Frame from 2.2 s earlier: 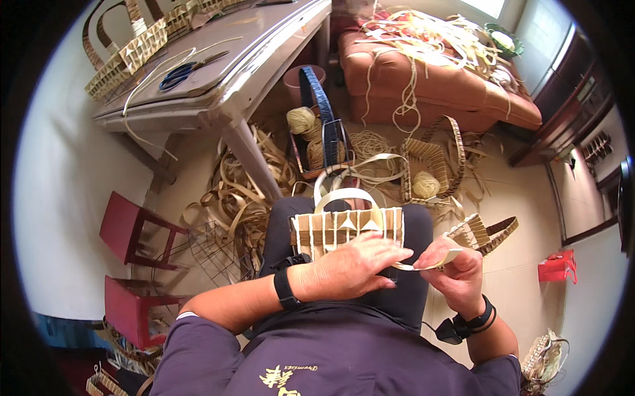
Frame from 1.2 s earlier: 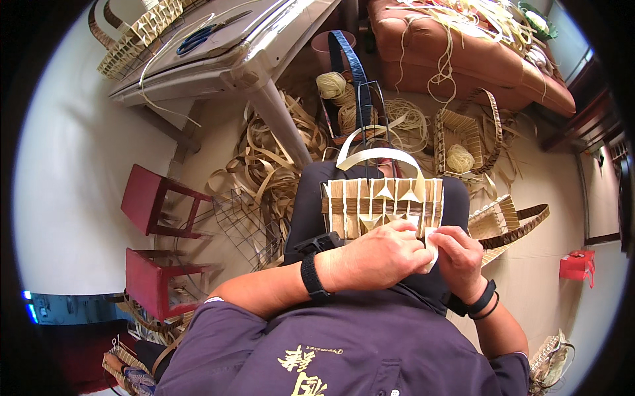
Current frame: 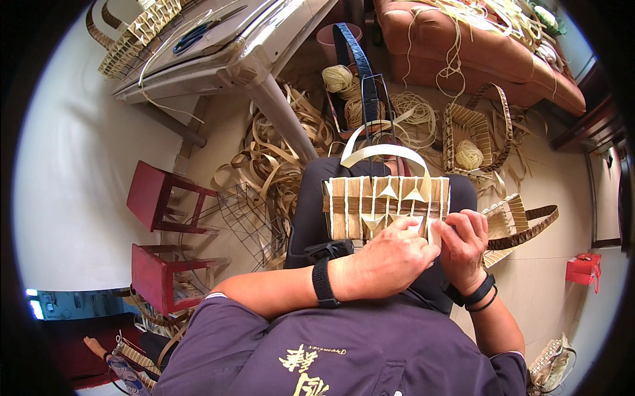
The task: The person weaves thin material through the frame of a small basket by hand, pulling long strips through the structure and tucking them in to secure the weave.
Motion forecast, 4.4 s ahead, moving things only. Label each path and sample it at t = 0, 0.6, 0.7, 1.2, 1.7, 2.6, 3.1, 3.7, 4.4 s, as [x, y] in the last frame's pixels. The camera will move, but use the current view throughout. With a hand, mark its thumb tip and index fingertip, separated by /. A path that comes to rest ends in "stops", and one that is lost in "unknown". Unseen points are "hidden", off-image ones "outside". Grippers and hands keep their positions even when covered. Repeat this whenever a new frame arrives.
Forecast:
small half-woven wire-frame basket: [385, 205] [387, 233] [387, 220] [389, 218] [387, 210] stops
long cream weaving strip: [429, 231] [419, 236] [419, 233] [419, 235] [438, 178] [435, 177] [431, 174] [434, 174] [435, 181]
left hand: [434, 271]/[434, 262] [444, 208]/[445, 197] [441, 195]/[439, 189] [441, 193]/[436, 187] [453, 145]/[451, 138] [440, 162]/[438, 155] [433, 187]/[427, 173] [437, 155]/[434, 149] [439, 177]/[458, 170]
right hand: [449, 237]/[447, 229] [446, 240]/[443, 234] [444, 235]/[442, 229] [442, 252]/[436, 240] [431, 240]/[436, 229] [434, 236]/[440, 226] [426, 247]/[433, 231] [432, 257]/[430, 255] [430, 264]/[433, 262]

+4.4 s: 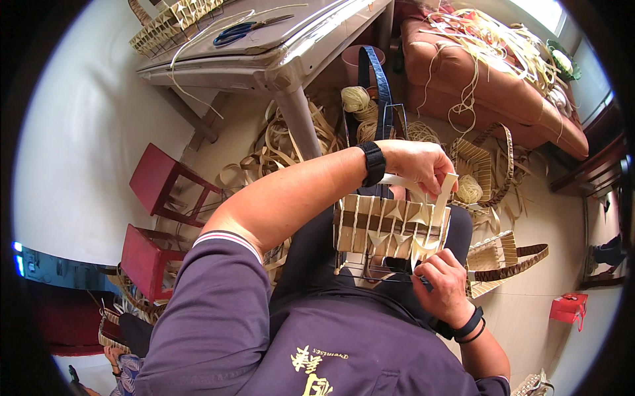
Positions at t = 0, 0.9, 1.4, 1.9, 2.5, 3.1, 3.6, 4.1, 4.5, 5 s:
left hand: [444, 205]/[461, 201] [452, 200]/[468, 194] [458, 203]/[473, 197] [463, 199]/[477, 196] [464, 199]/[478, 195] [462, 205]/[474, 199] [468, 203]/[485, 201] [466, 198]/[482, 202] [455, 199]/[468, 191] [447, 194]/[450, 197]
right hand: [425, 283]/[428, 282] [425, 284]/[430, 283] [425, 283]/[430, 282] [425, 283]/[430, 282] [424, 284]/[429, 282] [423, 284]/[427, 281] [424, 284]/[427, 281] [424, 284]/[427, 282] [423, 281]/[426, 279] [435, 292]/[439, 286]

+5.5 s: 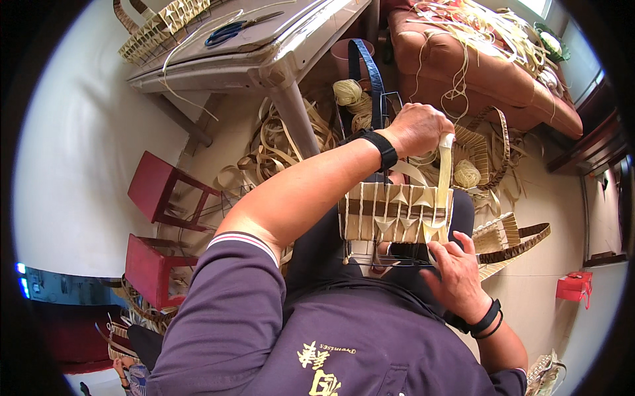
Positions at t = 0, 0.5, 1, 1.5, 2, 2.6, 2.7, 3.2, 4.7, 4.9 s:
long cream weaving strip: [444, 178] [439, 193] [442, 199] [444, 201] [440, 196] [443, 182] [441, 181] [440, 169] [473, 165] [463, 167]
left hand: [453, 148]/[456, 148] [451, 171]/[448, 173] [443, 155]/[446, 157] [450, 168]/[448, 168] [447, 180]/[436, 179] [458, 148]/[443, 154] [443, 189]/[433, 193] [460, 148]/[455, 157] [444, 198]/[429, 187] [449, 156]/[437, 152]
right hand: [439, 277]/[436, 268] [439, 293]/[439, 281] [459, 334]/[443, 320] [461, 357]/[451, 345] [448, 283]/[451, 282] [449, 288]/[445, 285] [456, 285]/[450, 282] [443, 303]/[435, 289] [419, 282]/[430, 285] [421, 279]/[437, 284]

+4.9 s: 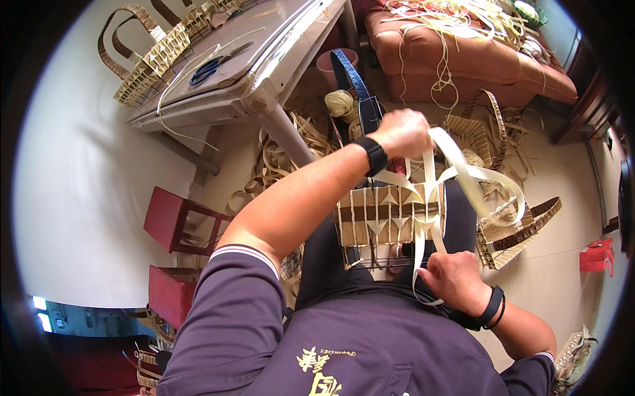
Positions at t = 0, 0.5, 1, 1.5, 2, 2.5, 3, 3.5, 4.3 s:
long cream weaving strip: [451, 158] [429, 157] [428, 158] [434, 161] [432, 155] [468, 123] [517, 171] [503, 137] [440, 51]
left hand: [437, 150]/[425, 148] [441, 183]/[428, 190] [433, 185]/[424, 188] [433, 186]/[428, 186] [433, 187]/[430, 184] [471, 151]/[473, 154] [494, 213]/[489, 195] [499, 186]/[505, 189] [458, 71]/[477, 67]
right hand: [426, 277]/[444, 280] [442, 237]/[447, 232] [455, 184]/[454, 158] [441, 161]/[444, 167] [449, 156]/[444, 153] [524, 133]/[499, 105] [551, 177]/[527, 149] unknown

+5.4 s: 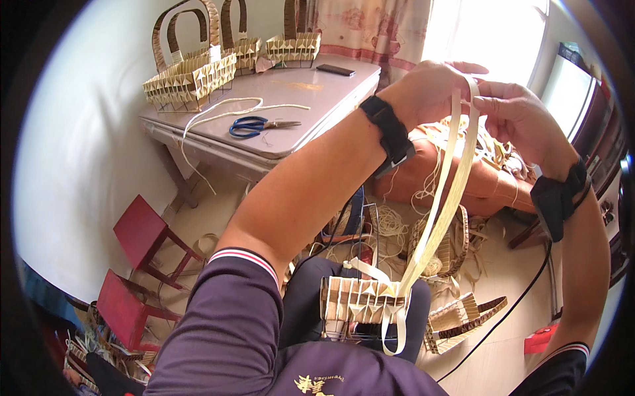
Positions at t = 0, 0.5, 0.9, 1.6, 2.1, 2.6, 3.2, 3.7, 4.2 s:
long cream weaving strip: [449, 188] [437, 186] [443, 196] [456, 189] [457, 196] [461, 207] [439, 232] [441, 242] [442, 265]
left hand: [478, 90]/[490, 80] [464, 81]/[468, 72] [466, 139]/[478, 153] [447, 257]/[455, 265] [487, 152]/[495, 164] [437, 263]/[434, 274] [417, 256]/[419, 259] [398, 299]/[398, 287] [396, 313]/[400, 306]
right hand: [480, 96]/[474, 104] [460, 100]/[450, 101] [473, 95]/[469, 97] [489, 84]/[479, 87] [491, 82]/[482, 85] [513, 100]/[510, 100] [501, 286]/[494, 282] [429, 299]/[426, 298] [415, 300]/[415, 299]

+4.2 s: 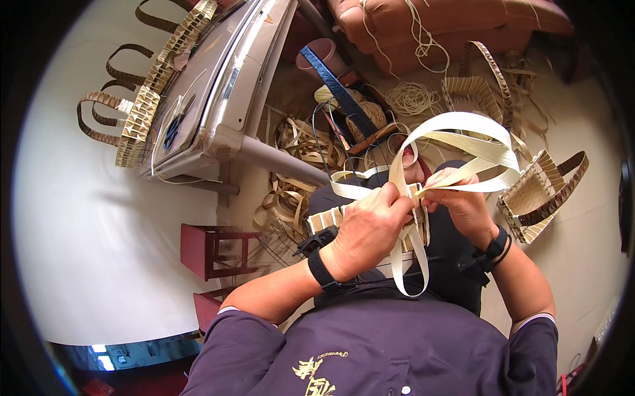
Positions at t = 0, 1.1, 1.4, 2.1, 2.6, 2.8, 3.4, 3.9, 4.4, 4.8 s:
long cream weaving strip: [451, 134] [418, 145] [410, 157] [412, 138] [398, 139] [392, 137] [394, 142] [384, 163] [404, 147] [403, 135]
left hand: [415, 226]/[414, 216] [413, 227]/[408, 221] [415, 231]/[412, 230] [413, 234]/[411, 235] [411, 229]/[409, 233] [409, 228]/[408, 228] [410, 232]/[409, 235] [406, 237]/[406, 228] [415, 236]/[416, 237] [414, 234]/[414, 237]
right hand: [435, 198]/[435, 196] [423, 204]/[423, 204] [425, 210]/[420, 198] [425, 219]/[422, 212] [425, 215]/[416, 206] [418, 213]/[416, 204] [422, 213]/[419, 202] [413, 217]/[410, 196] [441, 247]/[434, 236] [438, 240]/[432, 229]

